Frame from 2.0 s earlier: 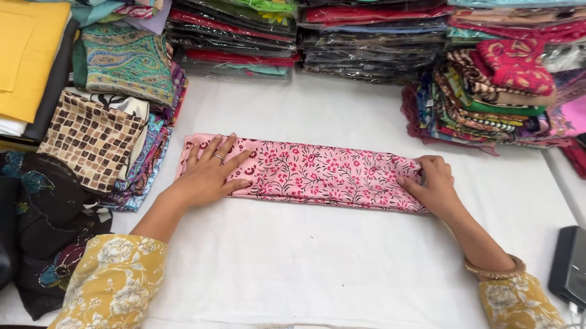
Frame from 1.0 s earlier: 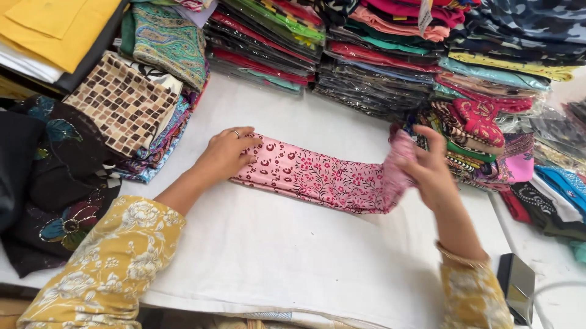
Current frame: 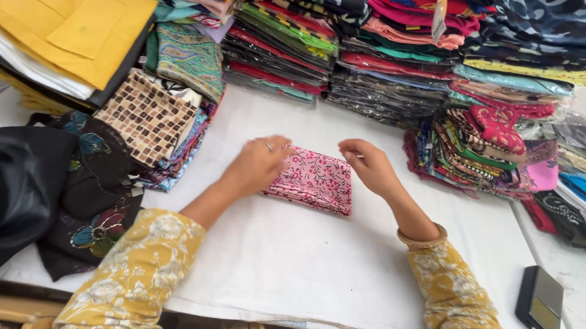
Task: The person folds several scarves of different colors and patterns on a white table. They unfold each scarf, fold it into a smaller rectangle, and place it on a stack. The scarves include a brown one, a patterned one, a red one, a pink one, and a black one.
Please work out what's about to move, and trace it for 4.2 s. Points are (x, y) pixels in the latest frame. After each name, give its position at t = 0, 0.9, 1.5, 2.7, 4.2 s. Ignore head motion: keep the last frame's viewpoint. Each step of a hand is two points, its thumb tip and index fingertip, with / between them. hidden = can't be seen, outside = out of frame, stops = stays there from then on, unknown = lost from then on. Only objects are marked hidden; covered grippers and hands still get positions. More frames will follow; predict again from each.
pink floral scarf: (309, 180) (344, 173) (321, 173) (460, 108) (552, 134)
left hand: (285, 162)/(290, 147) (336, 191)/(337, 167) (305, 159)/(308, 157) (301, 153)/(301, 144) (297, 152)/(299, 146)
right hand: (345, 153)/(341, 143) (372, 169)/(380, 149) (323, 149)/(325, 135) (450, 134)/(448, 109) (445, 120)/(448, 110)

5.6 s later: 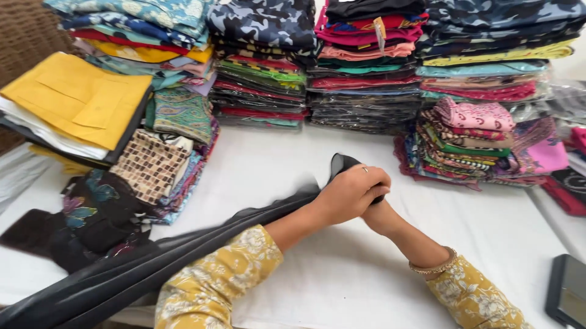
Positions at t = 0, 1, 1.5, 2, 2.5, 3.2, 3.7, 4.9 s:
sheer black scarf: (183, 249) (330, 183) (347, 162) (316, 165) (301, 185) (280, 211) (308, 223) (364, 203)
left hand: (384, 194)/(382, 188) (254, 119)/(255, 116) (319, 140)/(320, 133) unknown
right hand: (348, 194)/(346, 171) (578, 141)/(574, 135) (437, 141)/(434, 128) outside (428, 179)/(421, 167) (414, 186)/(413, 179) (355, 204)/(349, 172) (440, 141)/(445, 125)

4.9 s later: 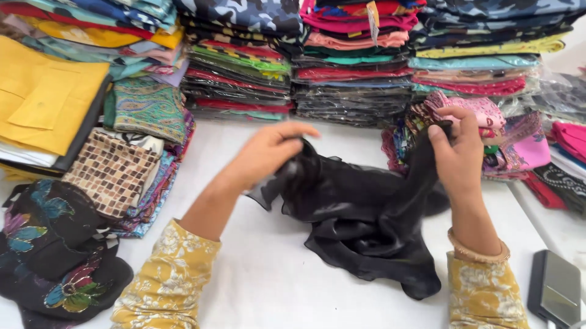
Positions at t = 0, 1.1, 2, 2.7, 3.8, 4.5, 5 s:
sheer black scarf: (362, 210) (364, 229) (352, 144) (328, 139) (314, 117) (342, 57) (321, 180)
left hand: (300, 149)/(315, 140) (336, 202)/(356, 187) (210, 96)/(224, 89) (187, 100)/(173, 77) (158, 77)/(168, 67) (205, 38)/(214, 17) (217, 196)/(226, 188)
right hand: (430, 131)/(435, 114) (377, 185)/(366, 172) (560, 117)/(574, 104) (535, 133)/(529, 122) (528, 136)/(525, 121) (500, 60)/(510, 58) (436, 192)/(429, 186)

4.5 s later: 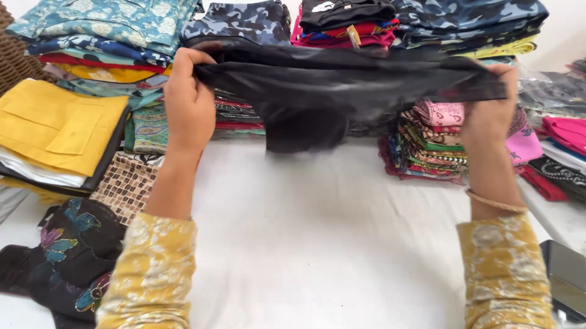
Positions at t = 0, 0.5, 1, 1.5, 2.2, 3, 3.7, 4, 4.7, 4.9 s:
sheer black scarf: (325, 87) (319, 201) (317, 229) (312, 221) (282, 217) (281, 225) (268, 227) (262, 222) (253, 216) (250, 219)
left hand: (200, 83)/(207, 66) (220, 223)/(228, 215) (195, 266)/(207, 248) (239, 224)/(238, 203) (245, 216)/(244, 195) (246, 243)/(258, 207) (245, 225)/(241, 197) (246, 218)/(230, 202) (233, 229)/(245, 214) (231, 230)/(242, 215)
right hand: (477, 75)/(486, 73) (436, 205)/(428, 200) (449, 272)/(422, 267) (430, 258)/(412, 250) (263, 269)/(255, 267) (331, 224)/(310, 213) (253, 220)/(246, 212) (243, 217)/(236, 205) (284, 224)/(252, 218) (269, 291)/(237, 264)

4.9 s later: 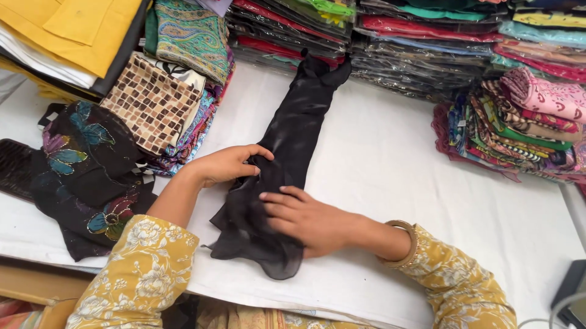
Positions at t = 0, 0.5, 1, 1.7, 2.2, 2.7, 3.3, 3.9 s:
sheer black scarf: (284, 169) (300, 193) (304, 195) (321, 133) (335, 122) (319, 149) (334, 127) (328, 126)
left hand: (258, 175)/(272, 161) (282, 197)/(294, 189) (294, 187)/(312, 182) (304, 173)/(319, 146) (300, 167)/(309, 137) (322, 144)/(328, 144) (319, 134)/(315, 93) (309, 124)/(309, 88)
right hand: (293, 252)/(264, 218) (310, 243)/(290, 232) (326, 250)/(309, 232) (346, 111)/(361, 86) (317, 182)/(313, 149) (318, 191)/(304, 179) (336, 110)/(338, 90) (320, 150)/(322, 122)

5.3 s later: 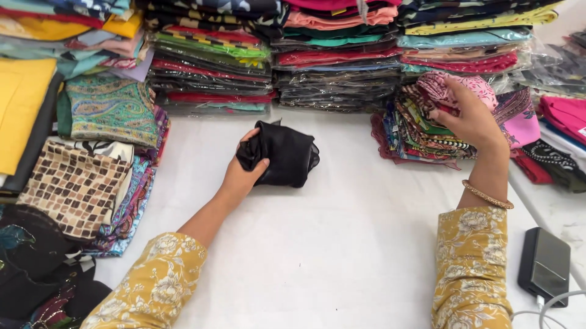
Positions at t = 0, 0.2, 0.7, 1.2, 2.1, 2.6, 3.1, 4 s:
pink floral scarf: (458, 91) (461, 92) (504, 78) (577, 50) (468, 62) (439, 81) (430, 88) (432, 87)
sheer black scarf: (279, 155) (279, 161) (406, 75) (444, 77) (400, 91) stops
left hand: (267, 161)/(257, 129) (267, 168)/(258, 135) (390, 87)/(385, 43) (428, 84)/(416, 55) (367, 138)/(366, 98) (264, 189)/(265, 162) (249, 210)/(254, 190) (247, 211)/(254, 193)
right hand: (433, 114)/(449, 77) (439, 107)/(463, 81) (526, 90)/(520, 79) (536, 76)/(542, 68) (438, 77)/(442, 60) (418, 102)/(417, 72) (415, 95)/(421, 79) (414, 93)/(422, 72)

